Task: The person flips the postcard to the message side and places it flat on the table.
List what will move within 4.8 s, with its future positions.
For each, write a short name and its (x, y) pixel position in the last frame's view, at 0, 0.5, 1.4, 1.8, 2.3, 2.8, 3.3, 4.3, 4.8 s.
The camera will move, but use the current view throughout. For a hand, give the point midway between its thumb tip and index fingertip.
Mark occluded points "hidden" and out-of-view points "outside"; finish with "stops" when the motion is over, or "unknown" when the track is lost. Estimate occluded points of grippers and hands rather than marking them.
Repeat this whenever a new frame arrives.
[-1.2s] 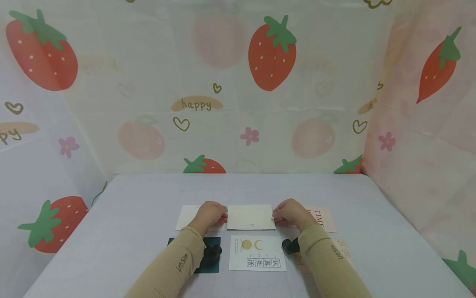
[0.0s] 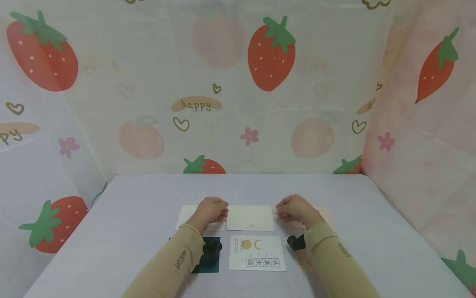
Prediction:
left hand: (226, 201) (230, 198) (248, 198) (261, 199) (271, 201) (278, 204) (280, 205) (279, 207) (283, 209)
right hand: (272, 206) (280, 199) (302, 199) (311, 201) (317, 203) (320, 206) stops

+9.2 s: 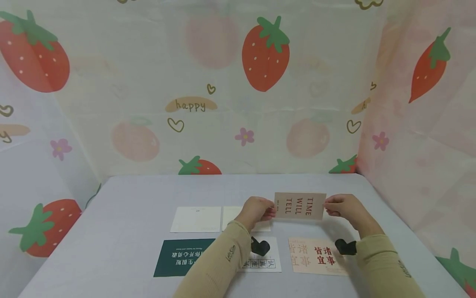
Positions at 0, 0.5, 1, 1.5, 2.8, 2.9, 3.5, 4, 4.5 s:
right hand: (314, 200) (313, 202) (312, 203) (313, 204) (310, 203) (310, 203) (311, 204) (311, 207) (310, 209)

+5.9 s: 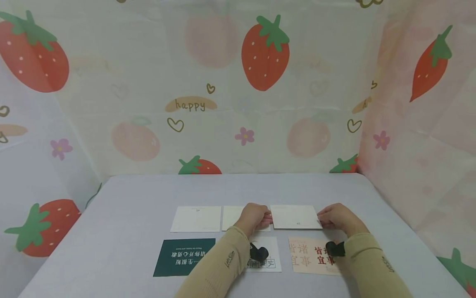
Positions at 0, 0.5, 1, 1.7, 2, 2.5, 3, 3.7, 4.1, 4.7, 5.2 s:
left hand: (264, 206) (264, 207) (263, 205) (264, 212) (266, 216) (271, 222) (274, 230) (279, 232) (279, 230) (278, 227) (282, 229)
right hand: (310, 214) (310, 214) (313, 212) (321, 214) (330, 218) (336, 226) (335, 231) (332, 235) stops

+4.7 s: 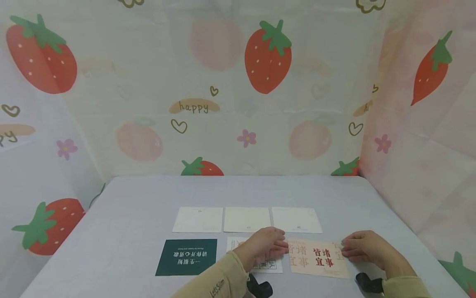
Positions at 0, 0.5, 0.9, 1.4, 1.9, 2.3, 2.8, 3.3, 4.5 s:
peach postcard with red Chinese characters: (317, 257) (317, 256) (318, 255) (318, 255) (315, 250) (313, 243) (310, 239) (307, 234) (308, 230)
right hand: (332, 237) (332, 237) (332, 237) (331, 237) (329, 236) (325, 235) (323, 232) (320, 229) (323, 223)

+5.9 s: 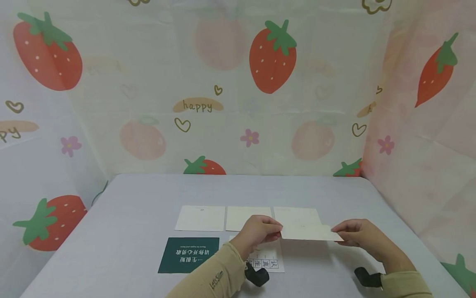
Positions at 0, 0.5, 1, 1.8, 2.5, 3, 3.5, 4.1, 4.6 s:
peach postcard with red Chinese characters: (309, 233) (308, 234) (308, 233) (308, 235) (308, 237) (309, 241) (310, 245) (311, 249) (312, 251)
left hand: (277, 222) (275, 222) (274, 221) (275, 223) (275, 224) (276, 227) (276, 228) (277, 233) (276, 234)
right hand: (326, 227) (325, 229) (324, 228) (322, 229) (324, 229) (325, 232) (326, 236) (326, 239) (326, 241)

